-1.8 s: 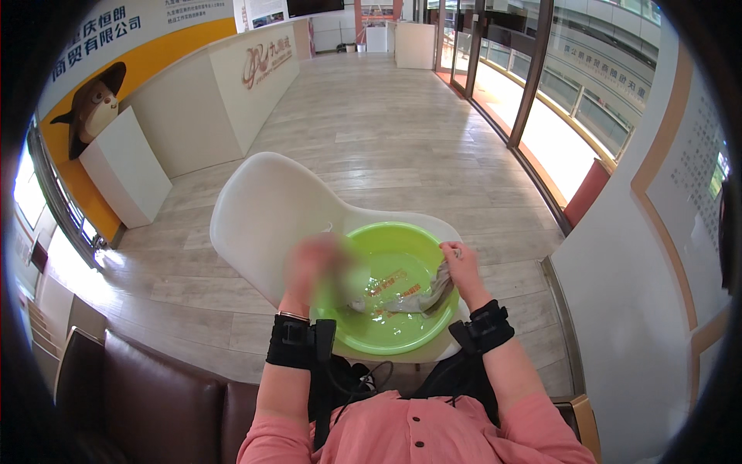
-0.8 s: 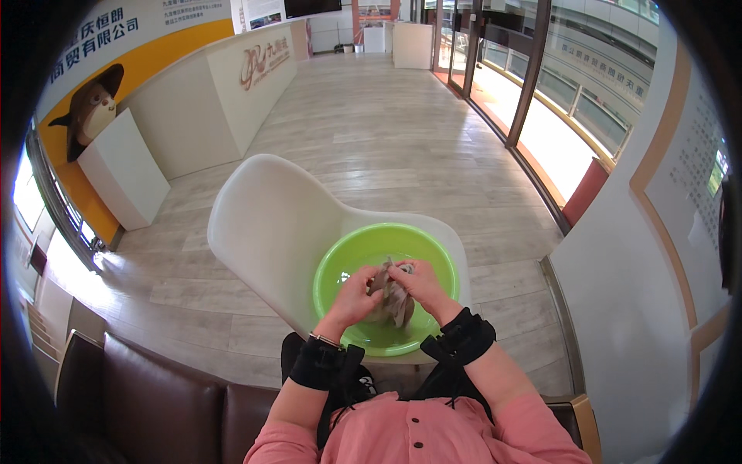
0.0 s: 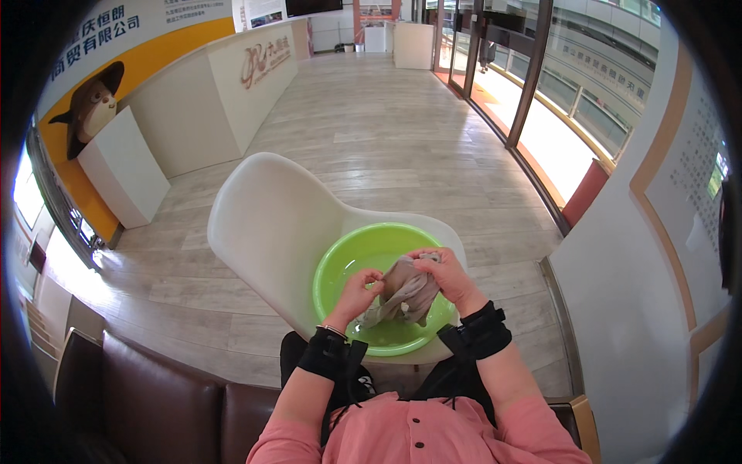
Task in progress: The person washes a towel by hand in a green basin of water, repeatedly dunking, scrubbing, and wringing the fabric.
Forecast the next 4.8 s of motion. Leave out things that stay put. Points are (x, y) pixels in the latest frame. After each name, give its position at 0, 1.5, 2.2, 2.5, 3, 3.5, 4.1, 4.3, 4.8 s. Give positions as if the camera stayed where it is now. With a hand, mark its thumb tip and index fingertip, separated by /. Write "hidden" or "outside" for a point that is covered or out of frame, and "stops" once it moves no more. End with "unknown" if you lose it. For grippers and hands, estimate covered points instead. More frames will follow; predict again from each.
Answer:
gray-beige towel: (402, 291) (384, 259) (371, 252) (379, 272) (377, 272) (381, 293) (390, 289) (393, 291) (381, 295)
left hand: (382, 286)/(381, 278) (346, 252)/(344, 250) (328, 224)/(330, 219) (343, 267)/(342, 267) (342, 249)/(341, 247) (380, 300)/(380, 296) (386, 273)/(387, 270) (397, 284)/(394, 280) (388, 281)/(385, 284)
right hand: (415, 265)/(406, 260) (431, 242)/(435, 235) (433, 223)/(437, 219) (413, 272)/(415, 265) (415, 261)/(417, 256) (402, 309)/(402, 305) (396, 255)/(397, 256) (392, 256)/(396, 257) (408, 266)/(411, 267)

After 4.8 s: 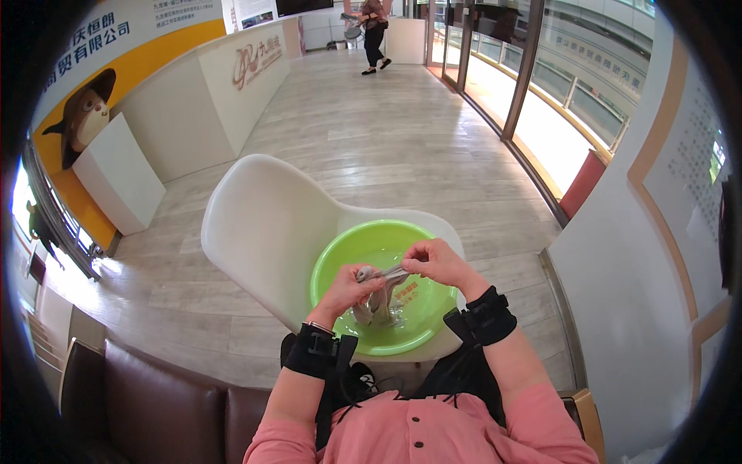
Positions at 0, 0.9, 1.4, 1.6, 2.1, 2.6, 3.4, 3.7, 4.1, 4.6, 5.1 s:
gray-beige towel: (377, 295) (380, 282) (383, 279) (382, 280) (382, 240) (376, 288) (367, 259) (365, 274) (387, 275) (379, 289) (371, 279)
left hand: (384, 281)/(381, 284) (367, 276)/(369, 262) (365, 284)/(365, 267) (359, 283)/(358, 264) (329, 221)/(337, 208) (364, 286)/(366, 282) (359, 234)/(357, 226) (341, 268)/(337, 255) (376, 296)/(362, 257) (364, 290)/(352, 279) (370, 288)/(362, 288)
right hand: (403, 265)/(407, 266) (416, 247)/(419, 246) (417, 236)/(422, 247) (421, 237)/(424, 249) (430, 193)/(433, 204) (397, 278)/(409, 282) (376, 292)/(375, 282) (393, 278)/(389, 266) (388, 270)/(384, 248) (403, 284)/(404, 273) (391, 293)/(395, 283)

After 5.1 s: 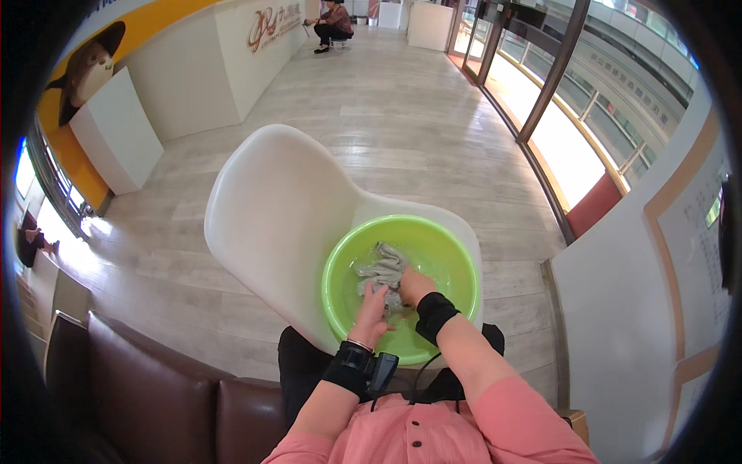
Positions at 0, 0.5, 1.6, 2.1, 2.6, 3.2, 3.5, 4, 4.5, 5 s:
gray-beige towel: (385, 274) (378, 283) (389, 283) (375, 289) (377, 288) (388, 290) (392, 291) (390, 280) (393, 286) (396, 288)
left hand: (387, 286)/(375, 282) (360, 269)/(378, 270) (374, 291)/(361, 282) (369, 278)/(381, 277) (370, 277)/(385, 275) (373, 272)/(381, 271) (389, 290)/(376, 283) (406, 291)/(398, 270) (390, 260)/(392, 258) (383, 261)/(391, 256)
right hand: (404, 290)/(408, 280) (369, 296)/(378, 291) (406, 272)/(413, 265) (388, 296)/(386, 286) (367, 297)/(384, 295) (388, 270)/(397, 274) (402, 277)/(414, 270) (406, 262)/(409, 262) (408, 262)/(388, 269) (392, 290)/(386, 292)

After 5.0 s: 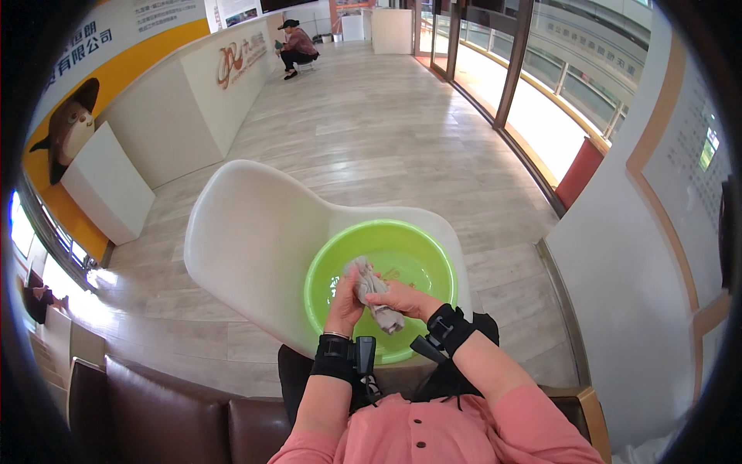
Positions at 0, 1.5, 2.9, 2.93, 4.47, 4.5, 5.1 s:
gray-beige towel: (373, 291) (374, 299) (366, 286) (367, 285) (351, 281) (350, 281) (368, 291)
right hand: (367, 294)/(365, 297) (369, 303)/(363, 303) (391, 259)/(379, 268) (392, 257)/(376, 270) (370, 296)/(373, 277) (372, 290)/(376, 275) (366, 302)/(368, 312)

